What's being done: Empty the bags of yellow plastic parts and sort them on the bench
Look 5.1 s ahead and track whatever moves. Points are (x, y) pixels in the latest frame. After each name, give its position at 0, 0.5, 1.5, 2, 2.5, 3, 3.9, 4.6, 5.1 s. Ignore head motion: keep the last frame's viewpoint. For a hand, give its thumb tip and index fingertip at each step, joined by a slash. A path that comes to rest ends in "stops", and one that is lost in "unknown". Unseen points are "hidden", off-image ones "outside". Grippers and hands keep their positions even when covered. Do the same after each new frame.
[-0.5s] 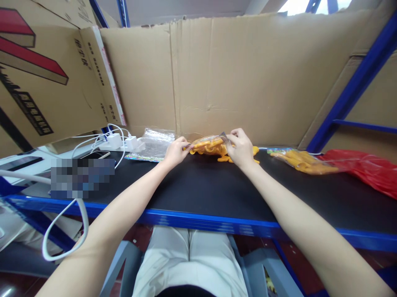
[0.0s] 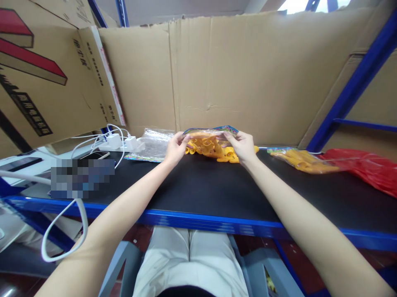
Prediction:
clear plastic bag with colorful header: (208, 139) (208, 140) (206, 140) (210, 134) (197, 149) (205, 152) (202, 155) (204, 163) (202, 159)
left hand: (192, 134)/(191, 136) (195, 144)/(192, 138) (193, 143)/(194, 137) (187, 135)/(184, 122) (181, 132)/(182, 132) (191, 139)/(194, 134) (187, 137)/(184, 142) (179, 133)/(179, 141) (181, 131)/(183, 139)
right hand: (225, 132)/(221, 133) (227, 132)/(220, 135) (225, 132)/(220, 131) (231, 129)/(224, 124) (226, 148)/(215, 143) (223, 135)/(224, 139) (216, 145)/(220, 142) (218, 139)/(222, 144) (216, 142)/(222, 144)

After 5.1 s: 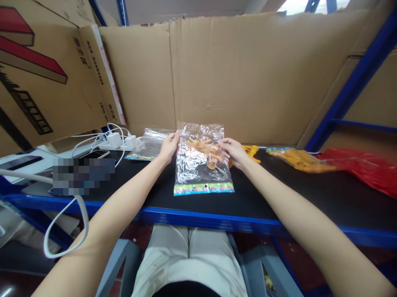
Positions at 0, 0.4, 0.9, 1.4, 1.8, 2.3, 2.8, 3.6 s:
clear plastic bag with colorful header: (202, 158) (200, 149) (210, 130) (209, 132) (213, 134) (215, 132) (168, 124) (151, 145)
left hand: (181, 130)/(183, 138) (183, 135)/(182, 143) (185, 134)/(192, 146) (191, 152)/(186, 154) (185, 152)/(181, 128) (192, 151)/(210, 145) (173, 146)/(175, 141) (174, 157)/(167, 156)
right hand: (216, 142)/(222, 144) (218, 140)/(223, 143) (227, 140)/(231, 139) (231, 137)/(230, 141) (236, 135)/(235, 138) (243, 127)/(241, 135) (236, 133)/(236, 135) (216, 154)/(218, 156)

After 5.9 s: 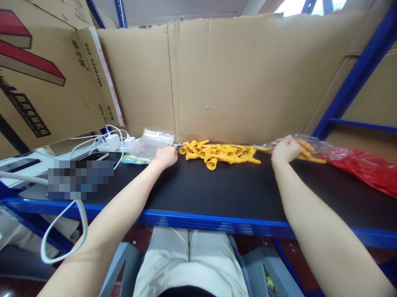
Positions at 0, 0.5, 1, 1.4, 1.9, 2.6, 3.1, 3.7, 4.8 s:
clear plastic bag with colorful header: hidden (250, 129) (219, 141) (222, 136) (217, 137) (226, 137) (219, 132) (214, 114) (203, 126)
left hand: (177, 152)/(178, 148) (194, 155)/(197, 140) (198, 154)/(198, 141) (196, 140)/(197, 139) (198, 131)/(202, 130) (214, 142)/(208, 134) (202, 128)/(201, 131) (196, 108)/(196, 110) (188, 127)/(185, 130)

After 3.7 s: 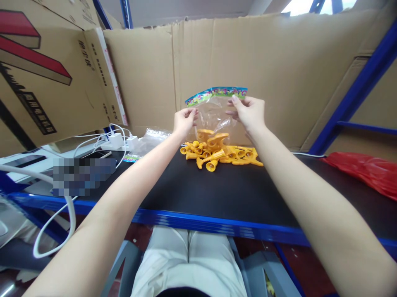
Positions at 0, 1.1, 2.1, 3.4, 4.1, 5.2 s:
clear plastic bag with colorful header: (215, 114) (204, 126) (215, 136) (201, 140) (196, 141) (213, 143)
left hand: (198, 108)/(198, 110) (190, 127)/(187, 130) (194, 141)/(191, 145) (179, 128)/(178, 139) (171, 123)/(171, 135) (202, 145)/(199, 128)
right hand: (232, 93)/(230, 100) (228, 122)/(220, 135) (236, 128)/(237, 131) (222, 129)/(222, 140) (216, 133)/(214, 137) (234, 128)/(230, 132)

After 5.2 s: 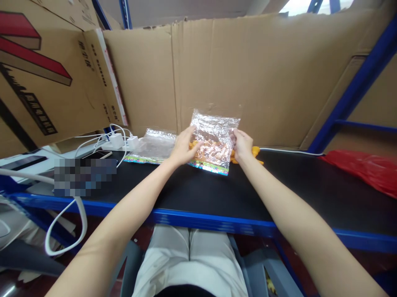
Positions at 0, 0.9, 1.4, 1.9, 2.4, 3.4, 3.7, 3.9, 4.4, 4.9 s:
clear plastic bag with colorful header: (213, 143) (163, 138) (157, 146) (154, 145) (151, 144) stops
yellow flared plastic tube: hidden hidden hidden hidden hidden hidden (198, 146) (199, 139) (194, 127) (185, 123)
left hand: (202, 144)/(199, 128) (156, 151)/(168, 145) (154, 160)/(159, 153) unknown
right hand: (233, 127)/(230, 131) (235, 128)/(233, 125) (221, 139)/(221, 137) (221, 140)/(220, 138) (219, 142)/(216, 140) (201, 165)/(202, 162) (204, 161)/(204, 161) (203, 156)/(201, 152) (201, 151)/(195, 148) (202, 148)/(198, 137)

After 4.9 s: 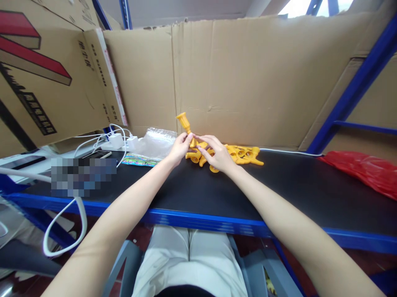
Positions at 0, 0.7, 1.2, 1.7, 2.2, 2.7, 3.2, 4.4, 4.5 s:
yellow flared plastic tube: (184, 123) (202, 137) (202, 138) (202, 137) (202, 141) (203, 138) (205, 139) stops
yellow curved plastic piece: (193, 142) (182, 132) (182, 136) (183, 138) (183, 138) (183, 138) (184, 142) stops
left hand: (193, 134)/(196, 138) (188, 139)/(190, 136) (186, 141)/(187, 133) (187, 143)/(187, 136) (186, 143)/(188, 135) (187, 142)/(188, 134) (189, 146)/(189, 140) stops
right hand: (201, 149)/(197, 137) (207, 141)/(209, 137) (208, 142)/(209, 135) (211, 143)/(209, 133) (209, 140)/(211, 141) (209, 141)/(211, 135) (210, 143)/(209, 133) (212, 145)/(208, 134) (213, 146)/(207, 136)

